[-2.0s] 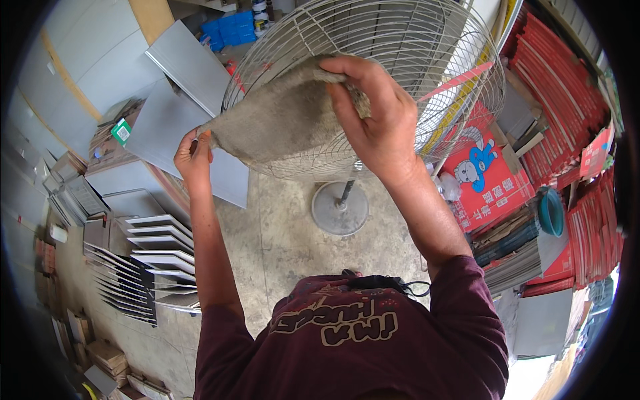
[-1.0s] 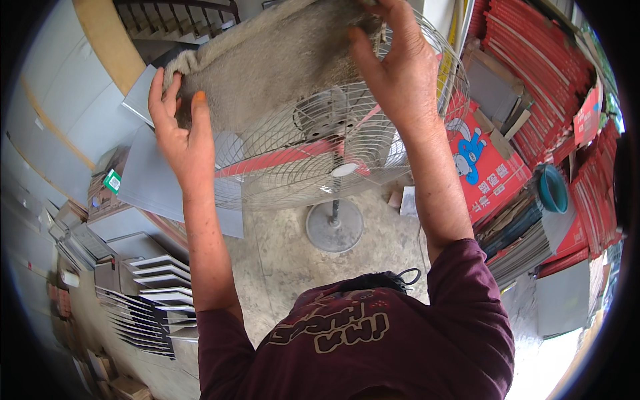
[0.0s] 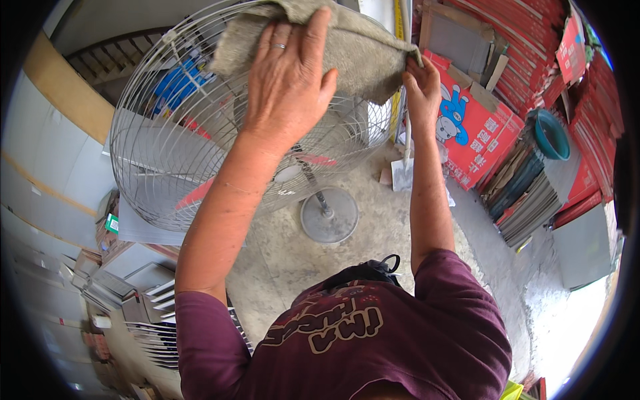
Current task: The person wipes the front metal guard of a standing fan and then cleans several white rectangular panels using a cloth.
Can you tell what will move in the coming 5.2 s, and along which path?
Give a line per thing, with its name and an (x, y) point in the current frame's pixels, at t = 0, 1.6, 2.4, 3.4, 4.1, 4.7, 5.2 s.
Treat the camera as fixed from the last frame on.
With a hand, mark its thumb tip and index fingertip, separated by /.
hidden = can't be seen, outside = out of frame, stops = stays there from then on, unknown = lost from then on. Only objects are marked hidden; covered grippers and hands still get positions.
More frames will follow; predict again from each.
grey-brown cleaning cloth: (345, 52) (148, 149) (158, 211) (205, 207) (232, 200) (240, 196) (262, 171)
left hand: (330, 68)/(333, 7) (137, 170)/(98, 169) (154, 225)/(149, 222) (201, 223)/(209, 215) (225, 218)/(230, 210) (220, 223)/(208, 222) (259, 203)/(211, 196)
right hand: (407, 74)/(421, 59) (176, 81)/(154, 41) (162, 214)/(131, 206) (208, 218)/(189, 199) (235, 202)/(228, 181) (254, 180)/(252, 161) (334, 126)/(338, 108)

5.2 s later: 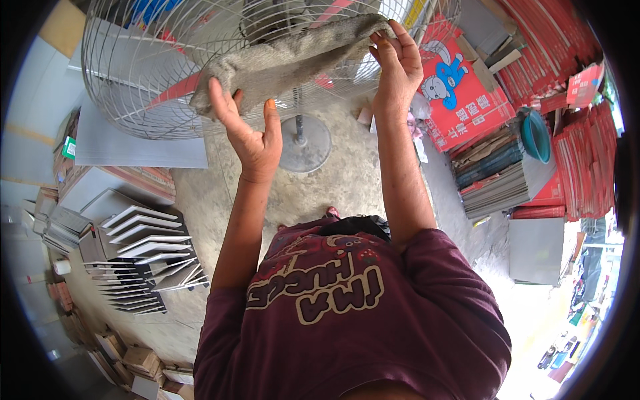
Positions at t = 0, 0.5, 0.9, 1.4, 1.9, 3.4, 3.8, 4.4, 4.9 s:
grey-brown cleaning cloth: (288, 62) (304, 86) (272, 94) (294, 87) (264, 84) (254, 85) (290, 88) (245, 113) (177, 131)
left hand: (271, 102)/(214, 83) (275, 116)/(236, 94) (251, 127)/(208, 110) (265, 118)/(223, 95) (239, 117)/(191, 100) (244, 107)/(190, 97) (269, 112)/(220, 97) (224, 122)/(184, 118) (141, 133)/(111, 139)
right hand: (385, 38)/(391, 24) (365, 64)/(371, 53) (311, 67)/(318, 48) (338, 56)/(351, 38) (304, 61)/(312, 39) (289, 68)/(290, 43) (349, 76)/(353, 63) (287, 89)/(286, 77) (222, 116)/(217, 98)

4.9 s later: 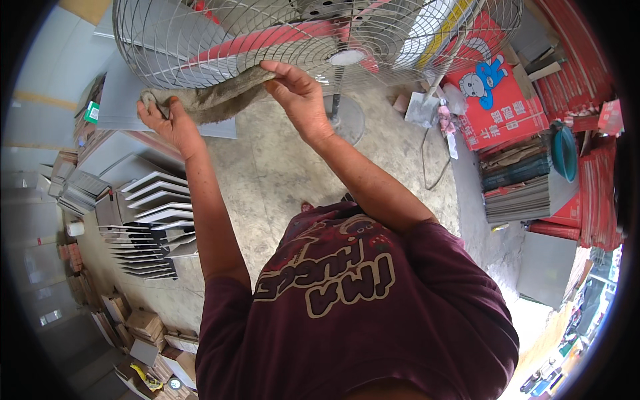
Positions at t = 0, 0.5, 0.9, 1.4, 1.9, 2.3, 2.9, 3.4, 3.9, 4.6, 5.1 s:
grey-brown cleaning cloth: (215, 98) (269, 96) (321, 93) (338, 91) (336, 112) (347, 107) (338, 113) (362, 98) (398, 92) (425, 91) (460, 79)
left hand: (174, 98)/(139, 104) (235, 103)/(210, 101) (288, 99)/(280, 91) (290, 93)/(289, 89) (288, 109)/(287, 108) (296, 121)/(301, 114) (292, 128)/(293, 124) (327, 105)/(325, 101) (371, 96)/(368, 94) (404, 93)/(402, 92) (414, 104)/(406, 100)
right hand: (268, 86)/(264, 66) (314, 91)/(315, 77) (371, 90)/(374, 80) (380, 87)/(381, 78) (379, 104)/(376, 104) (386, 98)/(371, 91) (361, 100)/(347, 94) (395, 87)/(379, 78) (428, 86)/(420, 80) (449, 86)/(447, 82) (481, 74)/(473, 68)

